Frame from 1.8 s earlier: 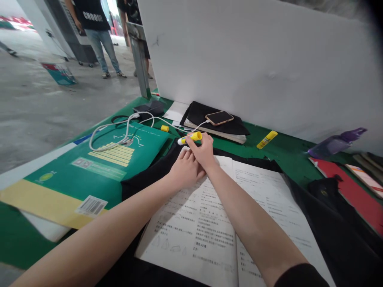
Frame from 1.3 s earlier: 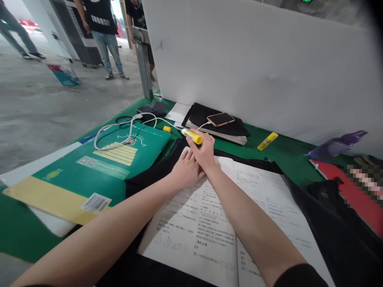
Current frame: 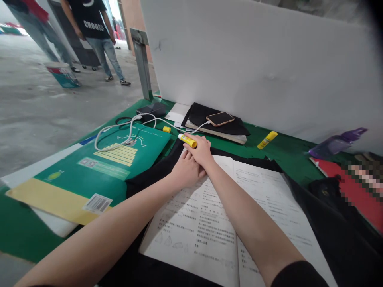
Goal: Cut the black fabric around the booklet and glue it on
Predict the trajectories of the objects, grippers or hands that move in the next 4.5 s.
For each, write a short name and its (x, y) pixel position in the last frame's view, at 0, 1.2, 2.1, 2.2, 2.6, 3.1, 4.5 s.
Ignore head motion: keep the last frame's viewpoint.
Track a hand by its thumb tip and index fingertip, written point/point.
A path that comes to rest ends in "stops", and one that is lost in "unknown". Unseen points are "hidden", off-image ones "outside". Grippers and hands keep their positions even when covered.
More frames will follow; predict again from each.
uncapped yellow glue stick: (188, 140) (200, 133) (187, 141) (187, 141) (196, 134) (185, 140) (199, 138)
right hand: (186, 143)/(185, 135) (199, 132)/(199, 133) (186, 144)/(184, 136) (185, 144)/(184, 135) (194, 134)/(194, 131) (183, 142)/(183, 136) (197, 133)/(199, 139)

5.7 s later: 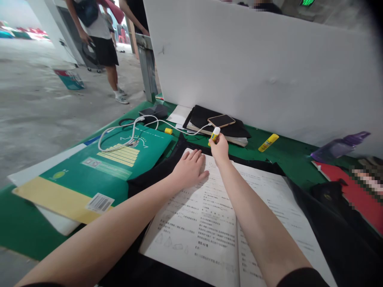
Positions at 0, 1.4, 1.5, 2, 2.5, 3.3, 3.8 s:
left hand: (208, 172)/(205, 156) (208, 172)/(205, 157) (208, 172)/(206, 157) (210, 171)/(211, 158) (211, 168)/(214, 164) (212, 168)/(216, 160) (212, 168)/(215, 160)
right hand: (211, 139)/(214, 133) (218, 155)/(219, 150) (218, 155)/(220, 150) (217, 154)/(214, 154) (216, 157)/(214, 158) (318, 190)/(308, 188) (327, 220)/(317, 210)

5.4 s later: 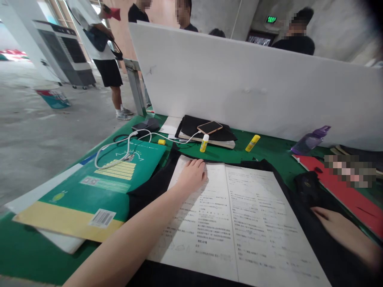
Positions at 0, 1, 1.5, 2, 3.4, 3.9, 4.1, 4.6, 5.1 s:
scissors with red and yellow handles: hidden hidden (286, 177) (297, 181) (261, 195) (292, 146) (268, 138) (230, 148) (224, 155)
right hand: (311, 208)/(308, 212) (305, 204)/(299, 202) (308, 177)/(311, 184) (318, 180)/(335, 194) (276, 208)/(274, 201) (276, 169)/(277, 156) (252, 154)/(260, 143) (225, 155)/(235, 151) (224, 162)/(226, 157)

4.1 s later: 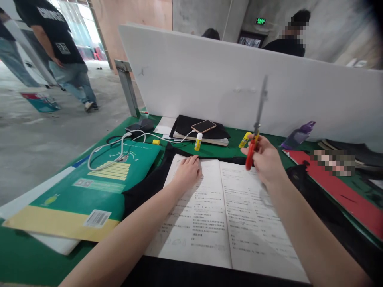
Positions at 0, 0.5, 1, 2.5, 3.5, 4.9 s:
scissors with red and yellow handles: (256, 133) (223, 145) (217, 152) (215, 156) (221, 157) (218, 159)
left hand: (199, 169)/(201, 160) (200, 169)/(201, 160) (199, 168)/(201, 161) (189, 151)/(192, 146) (187, 149)/(188, 152) (187, 151)/(186, 156)
right hand: (242, 148)/(249, 138) (218, 151)/(227, 148) (217, 159)/(220, 154) (217, 163)/(218, 157) (226, 162)/(228, 152) (221, 162)/(224, 156)

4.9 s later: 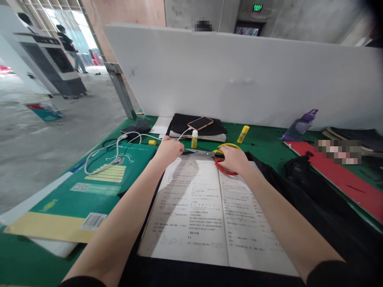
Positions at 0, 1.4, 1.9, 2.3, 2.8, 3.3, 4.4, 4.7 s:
scissors with red and yellow handles: (214, 155) (214, 158) (214, 157) (214, 157) (214, 157) (218, 156) (229, 125) (229, 145)
left hand: (181, 149)/(181, 155) (188, 147)/(190, 150) (192, 151)/(192, 154) (190, 149)/(189, 153) (189, 148)/(190, 151) (186, 146)/(187, 148) (184, 145)/(185, 147) (183, 145)/(184, 148)
right hand: (217, 159)/(220, 153) (217, 160)/(223, 159) (218, 159)/(220, 154) (218, 159)/(220, 155) (218, 159)/(223, 158) (222, 160)/(225, 157) (223, 138)/(233, 123) (232, 153)/(231, 140)

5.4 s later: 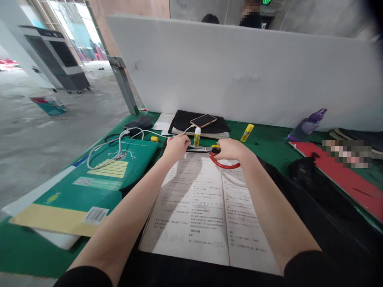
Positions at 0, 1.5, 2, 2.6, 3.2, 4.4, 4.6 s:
scissors with red and yellow handles: (212, 151) (204, 151) (202, 151) (199, 152) stops
left hand: (188, 142)/(189, 146) (190, 144)/(191, 147) (191, 145)/(191, 149) (190, 149)/(192, 150) (191, 148)/(194, 149) (193, 146)/(195, 149) (195, 146)/(196, 149)
right hand: (213, 157)/(220, 154) (203, 157)/(211, 154) (202, 156)/(208, 153) (202, 156)/(207, 154) (203, 156)/(206, 154) (195, 158)/(199, 155) (197, 157)/(198, 154)

